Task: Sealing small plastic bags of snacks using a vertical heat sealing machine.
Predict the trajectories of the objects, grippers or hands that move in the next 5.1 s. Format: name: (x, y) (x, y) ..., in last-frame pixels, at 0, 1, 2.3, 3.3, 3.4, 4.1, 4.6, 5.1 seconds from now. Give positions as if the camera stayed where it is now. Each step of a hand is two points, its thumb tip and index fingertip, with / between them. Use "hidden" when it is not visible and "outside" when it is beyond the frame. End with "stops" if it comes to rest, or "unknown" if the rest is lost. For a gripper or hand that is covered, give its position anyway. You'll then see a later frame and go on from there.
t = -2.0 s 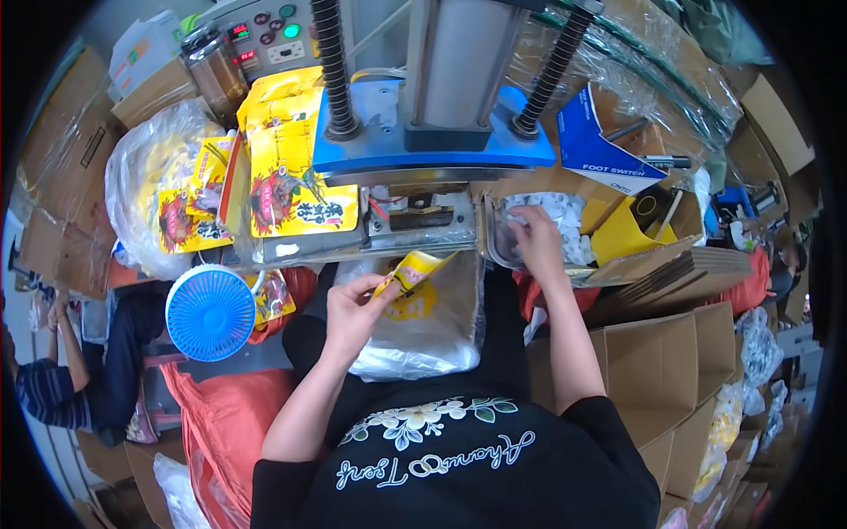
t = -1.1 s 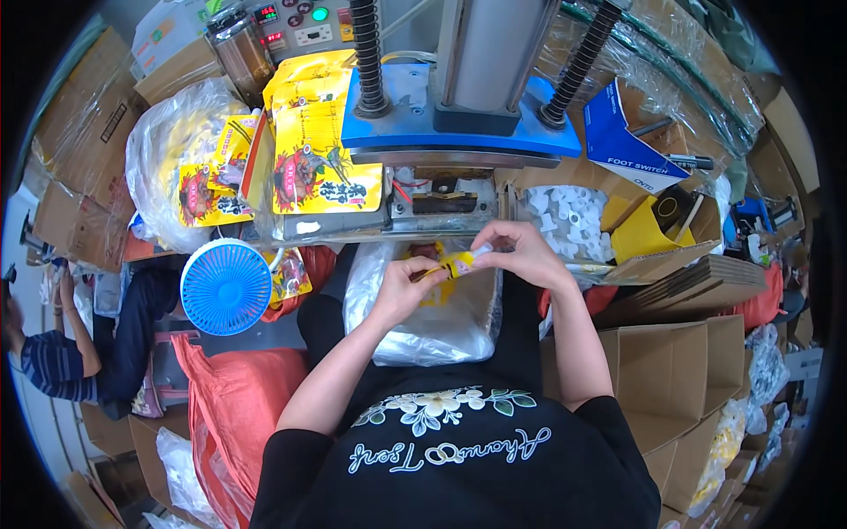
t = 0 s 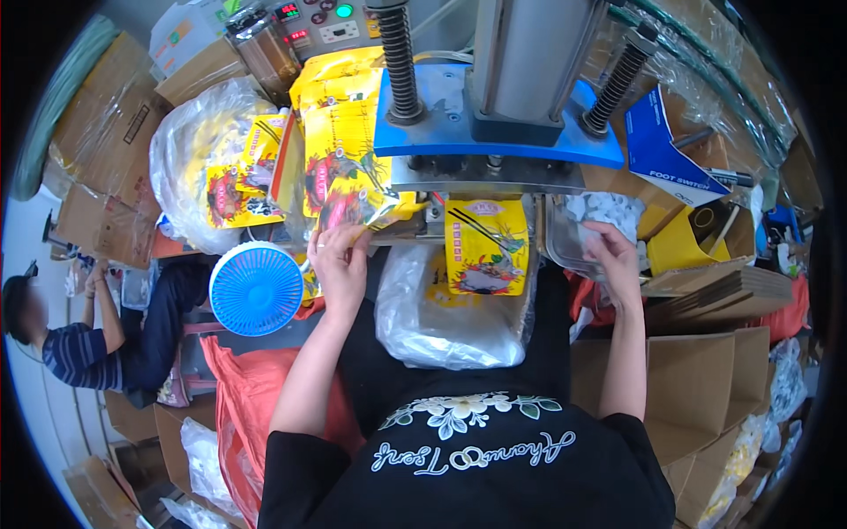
yellow printed pouch: (357, 201) (482, 255) (448, 262) hidden hidden hidden hidden hidden
yellow printed pouch: hidden (352, 169) (482, 290) (475, 248) (482, 236) hidden hidden hidden
yellow printed pouch: hidden hidden (345, 161) (345, 161) (345, 161) (468, 282) (482, 254) (488, 249)
white plastic spout: hidden (571, 212) (492, 260) hidden hidden hidden hidden hidden
white plastic spout: hidden hidden hidden (580, 234) (569, 228) (503, 264) (478, 190) hidden
left hand: (365, 241)/(363, 228) (464, 225)/(470, 236) (457, 297)/(456, 298) (447, 220)/(449, 219) (405, 203)/(384, 179) (455, 294)/(452, 289) (470, 234)/(475, 241) (407, 227)/(379, 189)
right hand: (588, 239)/(585, 229) (572, 216)/(574, 200) (495, 266)/(491, 253) (582, 240)/(587, 224) (572, 234)/(576, 219) (509, 271)/(507, 257) (562, 237)/(565, 220) (567, 255)/(567, 240)

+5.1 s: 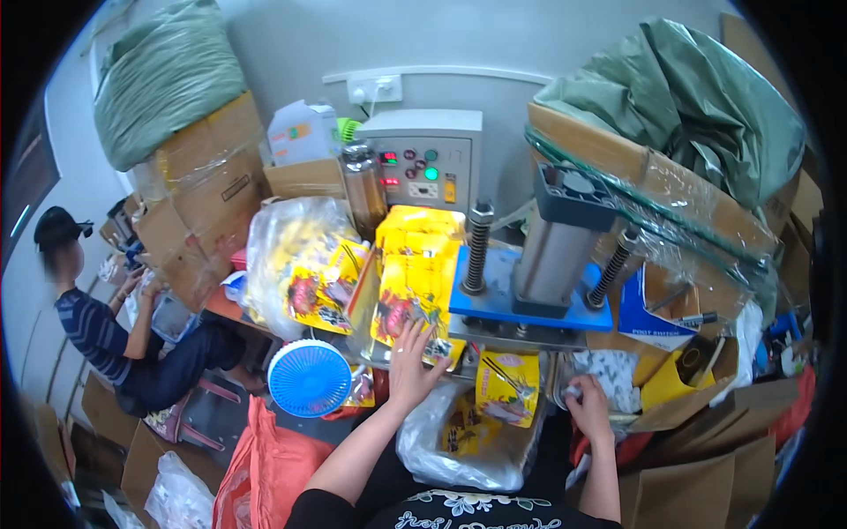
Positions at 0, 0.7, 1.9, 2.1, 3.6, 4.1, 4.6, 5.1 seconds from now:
yellow printed pouch: (417, 315) (489, 418) (492, 377) (492, 377) hidden hidden hidden hidden
yellow printed pouch: hidden (429, 323) (429, 323) (434, 338) (491, 374) (491, 374) hidden hidden
yellow printed pouch: hidden hidden hidden hidden (420, 322) (494, 370) (495, 410) (500, 389)
white plastic spout: (572, 393) (515, 399) hidden hidden hidden hidden hidden hidden
white plastic spout: hidden hidden hidden hidden (568, 348) (534, 371) (513, 376) hidden
left hand: (446, 359)/(431, 325) (458, 418)/(456, 419) (432, 346)/(426, 327) (406, 362)/(408, 348) (432, 333)/(423, 320) (447, 391)/(446, 388) (482, 407)/(474, 417) (485, 369)/(485, 371)
right hand: (572, 393)/(573, 381) (508, 410)/(517, 397) (572, 348)/(574, 343) (563, 362)/(569, 349) (559, 366)/(562, 357) (523, 383)/(532, 372) (519, 389)/(523, 366) (597, 391)/(604, 377)

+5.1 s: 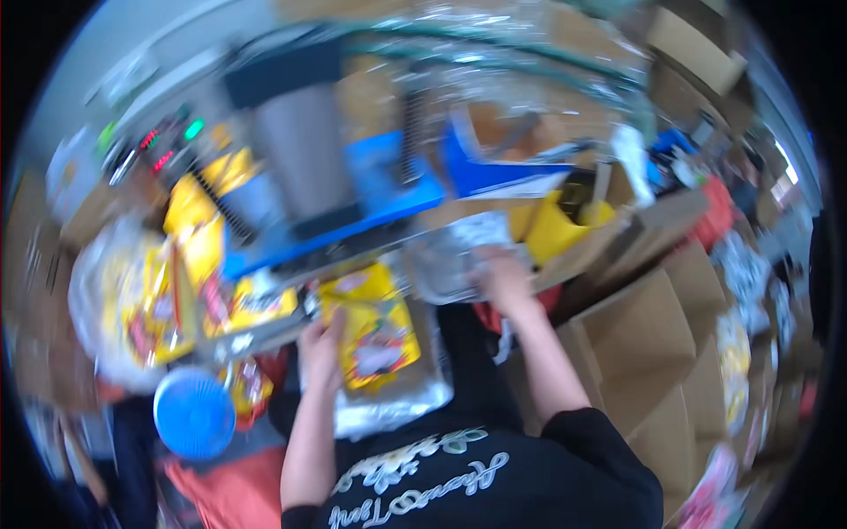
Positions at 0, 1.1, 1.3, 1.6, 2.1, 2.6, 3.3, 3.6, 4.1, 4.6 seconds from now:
yellow printed pouch: (242, 291) (367, 349) (366, 332) (360, 332) (360, 319) hidden hidden hidden hidden hidden
yellow printed pouch: hidden (232, 285) (232, 285) (232, 285) (290, 331) (366, 343) (361, 316) (361, 316) (361, 316) hidden
yellow printed pouch: hidden hidden hidden hidden (216, 297) (216, 297) (240, 320) (288, 345) (365, 353) (348, 343)
white plastic spout: hidden (350, 295) (343, 272) hidden hidden hidden hidden hidden hidden hidden
white plastic spout: hidden hidden hidden (457, 254) (424, 272) (356, 296) hidden hidden hidden hidden
white plastic spout: hidden hidden hidden hidden hidden hidden hidden hidden (436, 246) (421, 269)
left hand: (340, 313)/(344, 314) (355, 340)/(359, 346) (351, 314)/(358, 320) (339, 311)/(342, 313) (292, 356)/(286, 347) (349, 339)/(355, 345) (292, 351)/(264, 322) (301, 357)/(295, 347) (358, 363)/(362, 364) (346, 355)/(346, 351)
right hand: (477, 273)/(478, 255) (395, 303)/(391, 278) (444, 259)/(445, 240) (454, 255)/(453, 237) (428, 277)/(425, 261) (383, 305)/(376, 278) (448, 247)/(444, 243) (438, 260)/(433, 243) (445, 246)/(439, 234) (424, 280)/(415, 261)

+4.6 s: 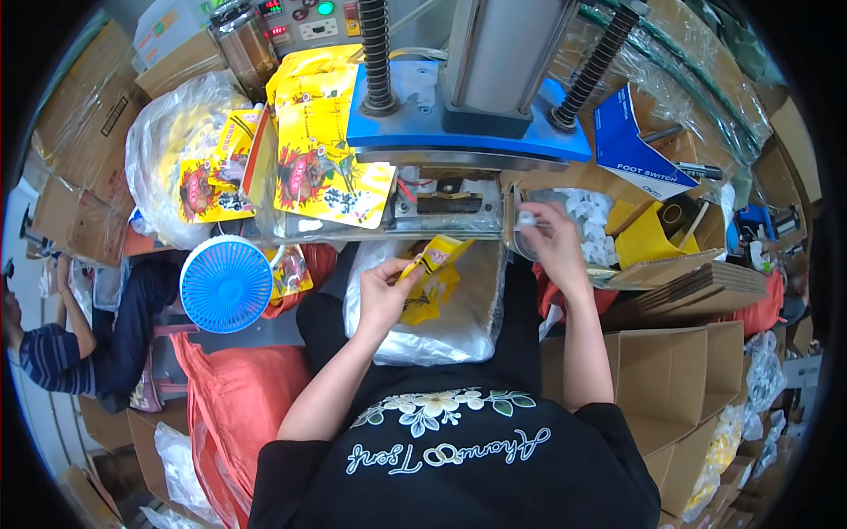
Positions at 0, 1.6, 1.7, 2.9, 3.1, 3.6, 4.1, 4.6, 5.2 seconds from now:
yellow printed pouch: (331, 175) (439, 279) (445, 283) (447, 243) (447, 243) hidden hidden hidden hidden
yellow printed pouch: hidden (328, 160) (328, 160) (321, 184) (369, 234) (457, 283) (453, 250) (459, 241) hidden
yellow printed pouch: hidden hidden hidden hidden (330, 166) (330, 166) (330, 166) (339, 217) (449, 272)
white plastic spout: hidden hidden hidden (552, 208) (562, 211) (467, 254) hidden hidden hidden
white plastic spout: hidden hidden hidden hidden hidden hidden (560, 231) (555, 226) (459, 225)
left hand: (419, 269)/(420, 266) (418, 286)/(419, 281) (423, 289)/(424, 285) (314, 229)/(314, 218) (356, 248)/(355, 244) (434, 288)/(428, 291) (436, 220)/(440, 230) (346, 245)/(345, 233) (433, 269)/(434, 275)
right hand: (526, 229)/(524, 208) (467, 265)/(475, 250) (461, 271)/(468, 256) (552, 216)/(561, 208) (550, 222)/(555, 206) (473, 265)/(470, 241) (560, 240)/(566, 227) (551, 230)/(553, 223) (489, 244)/(487, 221)

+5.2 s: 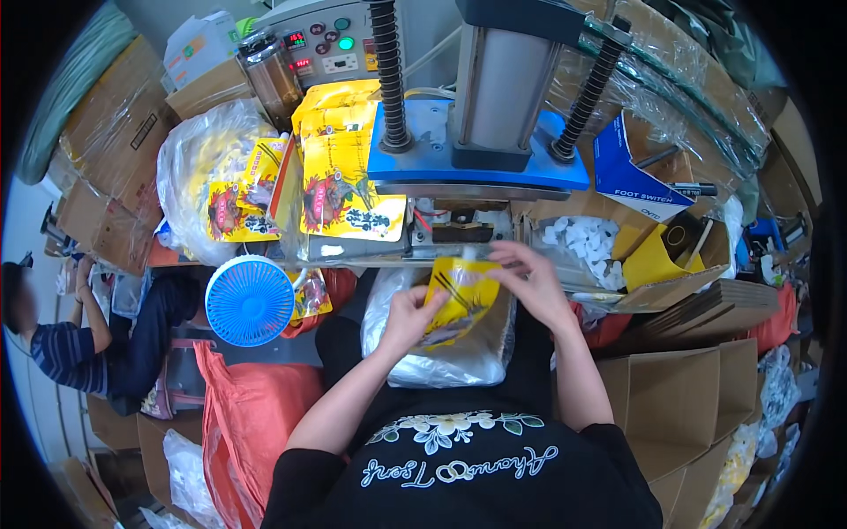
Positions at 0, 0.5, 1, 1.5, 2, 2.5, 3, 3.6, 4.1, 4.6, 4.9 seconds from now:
yellow printed pouch: (459, 298) (454, 275) (461, 266) hidden hidden hidden hidden hidden hidden hidden hidden
yellow printed pouch: (349, 192) (349, 192) (393, 257) (455, 289) (464, 271) (464, 271) hidden hidden hidden hidden hidden
yellow printed pouch: hidden hidden (344, 187) (344, 187) (344, 187) (410, 263) (455, 289) (469, 263) (469, 263) hidden hidden
yellow printed pouch: hidden hidden hidden hidden hidden (346, 188) (346, 188) (355, 211) (439, 300) (466, 270) (461, 264)
white plastic spout: hidden (541, 237) (516, 250) (460, 232) hidden hidden hidden hidden hidden hidden hidden
white plastic spout: hidden hidden hidden hidden (561, 256) (527, 257) (462, 227) hidden hidden hidden hidden
white plastic spout: hidden hidden hidden hidden hidden hidden hidden (554, 239) (468, 284) hidden hidden
left hand: (445, 295)/(446, 301) (429, 244)/(422, 239) (382, 280)/(381, 274) (448, 280)/(449, 287) (412, 236)/(396, 217) (404, 286)/(402, 281) (446, 270)/(450, 280) (377, 258)/(359, 227) (424, 314)/(424, 306) (451, 254)/(457, 262) (410, 242)/(395, 219)
right hand: (497, 271)/(496, 250) (546, 241)/(549, 227) (518, 258)/(523, 244) (513, 255)/(520, 230) (562, 258)/(564, 251) (529, 262)/(531, 245) (512, 247)/(515, 226) (552, 244)/(554, 234) (473, 287)/(471, 275) (586, 245)/(594, 232) (569, 251)/(573, 245)

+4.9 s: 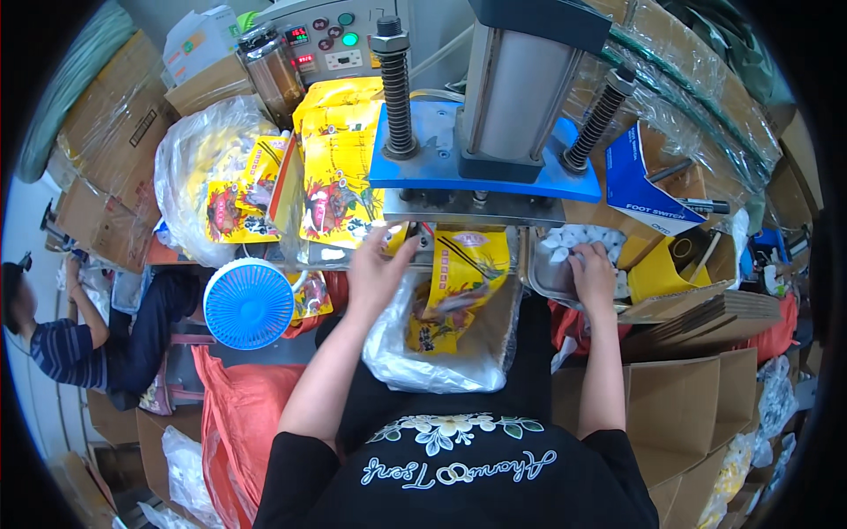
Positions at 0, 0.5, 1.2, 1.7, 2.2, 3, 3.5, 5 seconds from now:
yellow printed pouch: (347, 201) (412, 280) (471, 285) (461, 273) hidden hidden hidden hidden
yellow printed pouch: hidden (349, 194) (349, 194) (365, 230) (462, 325) (470, 270) (470, 270) hidden
yellow printed pouch: hidden hidden hidden hidden (348, 199) (348, 199) (391, 250) (471, 273)
yellow printed pouch: hidden hidden hidden hidden hidden hidden (351, 189) (380, 256)
white plastic spout: (576, 255) (539, 263) (469, 222) hidden hidden hidden hidden hidden
white plastic spout: hidden hidden hidden (535, 259) (463, 301) hidden hidden hidden
left hand: (414, 247)/(399, 223) (405, 304)/(404, 297) (457, 263)/(462, 272) (359, 265)/(353, 237) (426, 321)/(420, 318) (397, 240)/(371, 208) (379, 275)/(376, 272) (379, 280)/(379, 270)
right hand: (576, 258)/(579, 252) (541, 269)/(541, 258) (549, 257)/(555, 245) (532, 263)/(533, 255) (472, 307)/(463, 292) (545, 261)/(545, 244) stops

